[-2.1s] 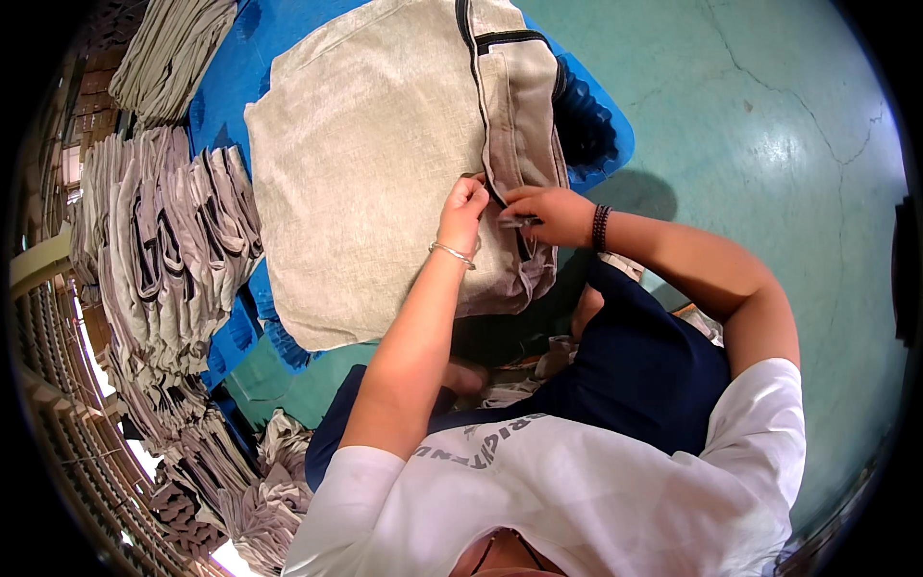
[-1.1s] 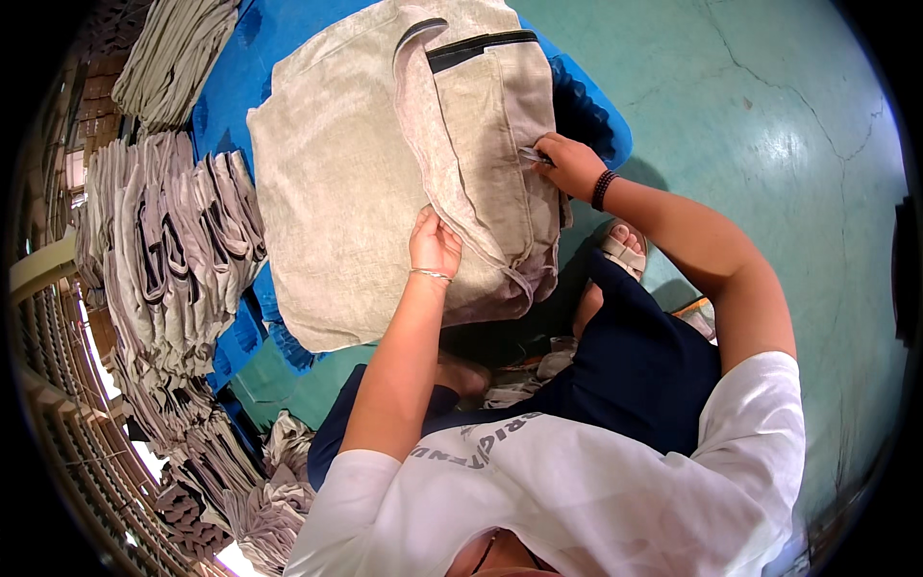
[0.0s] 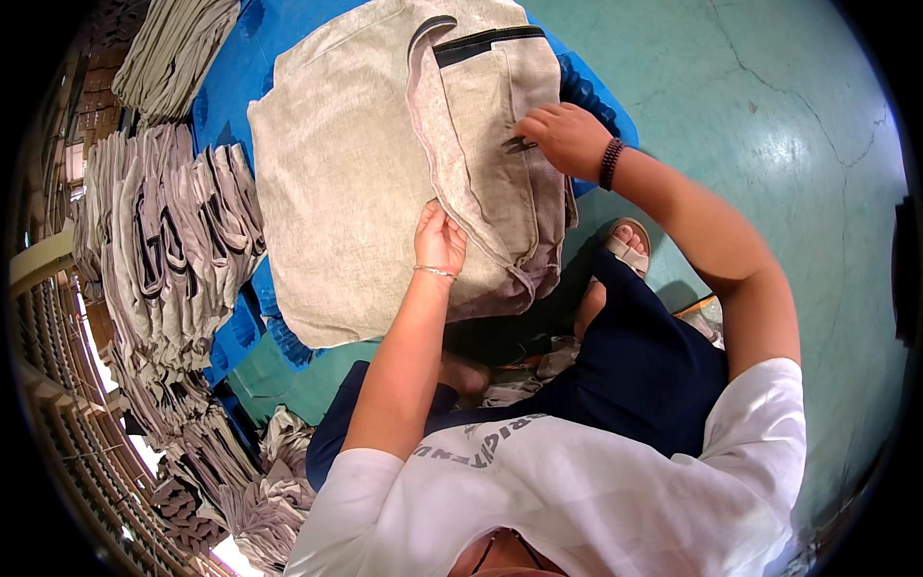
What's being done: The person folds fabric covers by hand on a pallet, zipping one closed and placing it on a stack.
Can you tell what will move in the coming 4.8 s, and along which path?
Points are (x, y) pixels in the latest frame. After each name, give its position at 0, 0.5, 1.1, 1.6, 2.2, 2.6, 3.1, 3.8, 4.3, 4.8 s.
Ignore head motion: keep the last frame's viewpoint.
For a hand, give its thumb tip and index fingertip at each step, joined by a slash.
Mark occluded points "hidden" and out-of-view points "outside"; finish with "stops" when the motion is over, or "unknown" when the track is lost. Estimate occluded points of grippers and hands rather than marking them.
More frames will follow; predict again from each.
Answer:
small black thread snips: (521, 141) (517, 170) (531, 160) (510, 186) (674, 102) (677, 128) (585, 137) (520, 167) (533, 208) (543, 248)
left hand: (441, 205)/(442, 204) (442, 206)/(443, 203) (443, 205)/(443, 204) (441, 206)/(444, 204) (441, 203)/(443, 204) (463, 206)/(447, 196) (444, 195)/(421, 177) (429, 217)/(417, 212) (381, 206)/(400, 192) (415, 208)/(416, 207)
right hand: (544, 141)/(523, 131) (530, 158)/(517, 158) (548, 158)/(532, 154) (521, 185)/(510, 177) (666, 100)/(671, 98) (674, 132)/(677, 124) (576, 141)/(564, 122) (514, 174)/(501, 165) (512, 282)/(497, 281) (522, 289)/(501, 286)

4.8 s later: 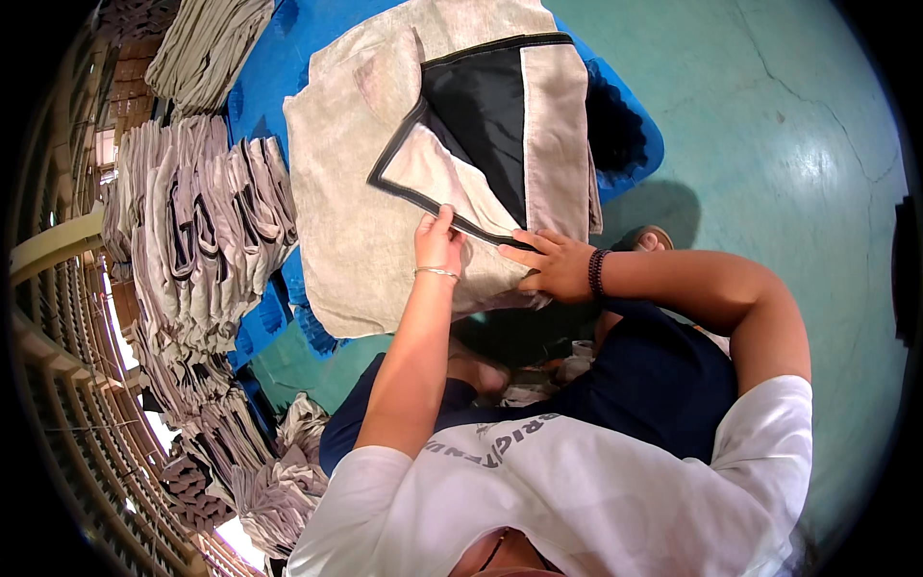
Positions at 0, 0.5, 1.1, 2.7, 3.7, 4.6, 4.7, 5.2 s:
small black thread snips: (569, 252) (576, 288) (595, 211) (599, 105) (610, 214) (613, 236) (613, 241) (604, 252)
left hand: (445, 207)/(446, 206) (432, 211)/(437, 207) (456, 225)/(415, 200) (492, 237)/(507, 221) (552, 272)/(558, 263) (583, 252)/(590, 255) stops
right hand: (546, 291)/(526, 288) (586, 291)/(570, 286) (580, 217)/(578, 211) (595, 111)/(591, 67) (631, 207)/(616, 200) (638, 244)/(627, 229) (637, 253)/(627, 235) (620, 251)/(624, 252)

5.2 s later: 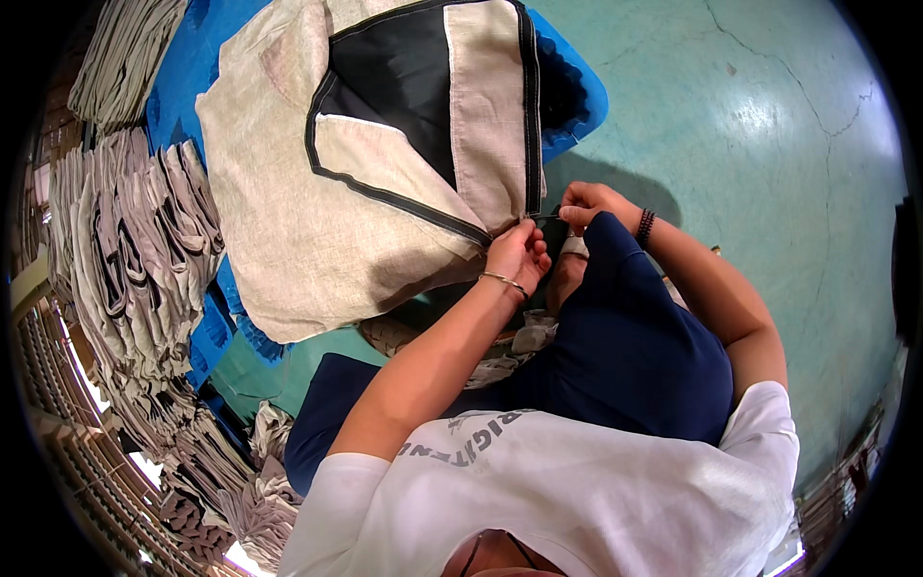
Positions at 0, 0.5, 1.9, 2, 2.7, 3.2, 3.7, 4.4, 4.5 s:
small black thread snips: (547, 216) (542, 216) (533, 150) (507, 179) (563, 180) (542, 206) (537, 213) (554, 192) (559, 188)
left hand: (529, 220)/(532, 228) (529, 223)/(531, 229) (483, 254)/(489, 241) (463, 222)/(457, 198) (375, 210)/(372, 217) (474, 247)/(460, 246) (519, 258)/(504, 248) (495, 267)/(495, 268) (495, 268)/(495, 269)
right hand: (564, 214)/(569, 214) (559, 215)/(571, 211) (525, 167)/(503, 133) (503, 190)/(471, 154) (551, 180)/(543, 175) (530, 229)/(520, 214) (530, 240)/(515, 231) (540, 217)/(528, 210) (542, 213)/(530, 205)

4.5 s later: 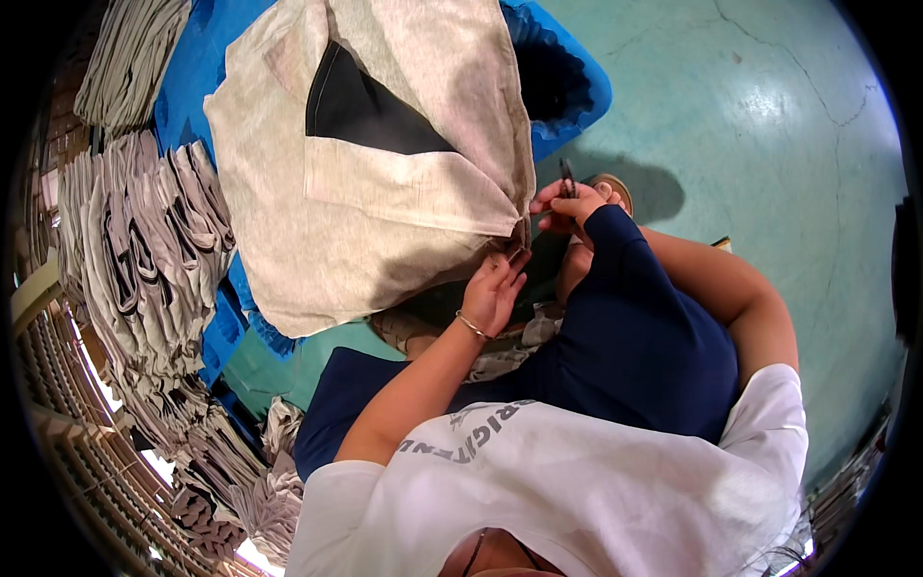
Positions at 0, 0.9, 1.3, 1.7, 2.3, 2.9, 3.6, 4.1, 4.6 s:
beige fabric cover with black zipper: (371, 153) (362, 150) (367, 144) (362, 138) (363, 137) (363, 136) (364, 137) (370, 156) (369, 157)
small black thread snips: (567, 179) (520, 213) (533, 214) (526, 214) (515, 203) (516, 208) (555, 166) (559, 212) (556, 251)
left hand: (504, 259)/(503, 260) (485, 173)/(486, 157) (470, 175)/(460, 162) (473, 229)/(440, 197) (501, 223)/(486, 189) (425, 121)/(416, 104) (487, 226)/(487, 208) (525, 276)/(520, 264) (526, 253)/(533, 255)
right hand: (550, 204)/(538, 196) (519, 226)/(494, 215) (524, 225)/(507, 217) (519, 224)/(489, 205) (510, 216)/(488, 200) (513, 215)/(505, 212) (537, 187)/(531, 182) (563, 219)/(538, 216) (564, 274)/(536, 274)

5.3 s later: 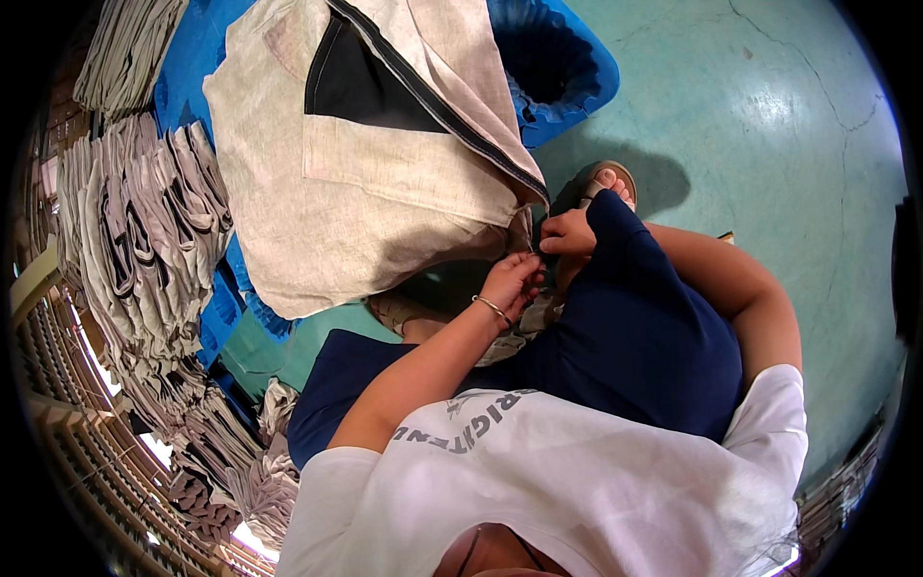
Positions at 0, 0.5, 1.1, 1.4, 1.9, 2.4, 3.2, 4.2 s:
beige fabric cover with black zipper: (369, 138) (366, 134) (366, 134) (357, 121) (372, 114) stops
small black thread snips: (541, 242) (515, 215) (477, 177) (456, 156) (546, 79) (561, 83) hidden hidden
left hand: (536, 259)/(536, 261) (538, 293)/(533, 287) (480, 270)/(487, 264) (444, 222)/(426, 205) (374, 135)/(389, 122) (468, 155)/(453, 124) (496, 184)/(484, 167) (423, 188)/(424, 141)
right hand: (544, 252)/(549, 245) (557, 241)/(564, 235) (537, 256)/(520, 259) (482, 173)/(452, 158) (545, 86)/(529, 53) (548, 88)/(531, 74) outside (503, 70)/(510, 37)

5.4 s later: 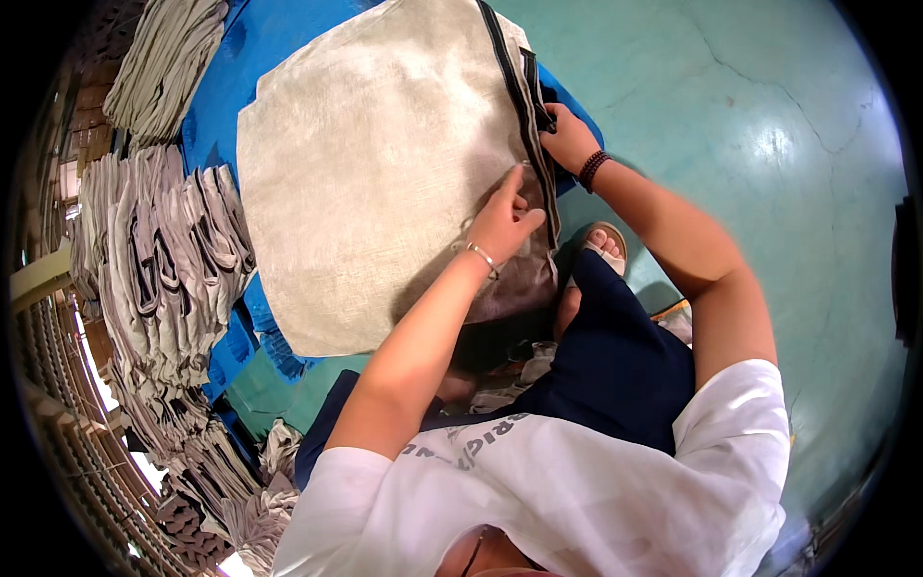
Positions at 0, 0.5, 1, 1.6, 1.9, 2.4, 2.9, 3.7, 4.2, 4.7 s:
beige fabric cover with black zipper: (392, 173) (398, 182) (393, 174) (393, 177) (399, 188) (396, 200) (390, 198) (311, 173) (420, 155) (435, 228)
small black thread snips: (548, 121) (577, 231) hidden hidden hidden hidden (522, 233) (524, 174) (836, 158) (849, 198)
left hand: (536, 218)/(518, 171) (512, 342)/(515, 324) (532, 343)/(532, 304) (496, 306)/(498, 290) (437, 284)/(436, 269) (474, 326)/(479, 307) (387, 292)/(379, 274) (83, 213)/(99, 197) (208, 398)/(214, 395) (253, 378)/(256, 376)
right hand: (540, 133)/(548, 108) (560, 248)/(571, 237) (534, 265)/(539, 269) (521, 267)/(530, 280) (521, 284)/(530, 273) (520, 297)/(524, 312) (508, 251)/(510, 266) (503, 201)/(507, 194) (824, 161)/(827, 160) (848, 195)/(854, 201)

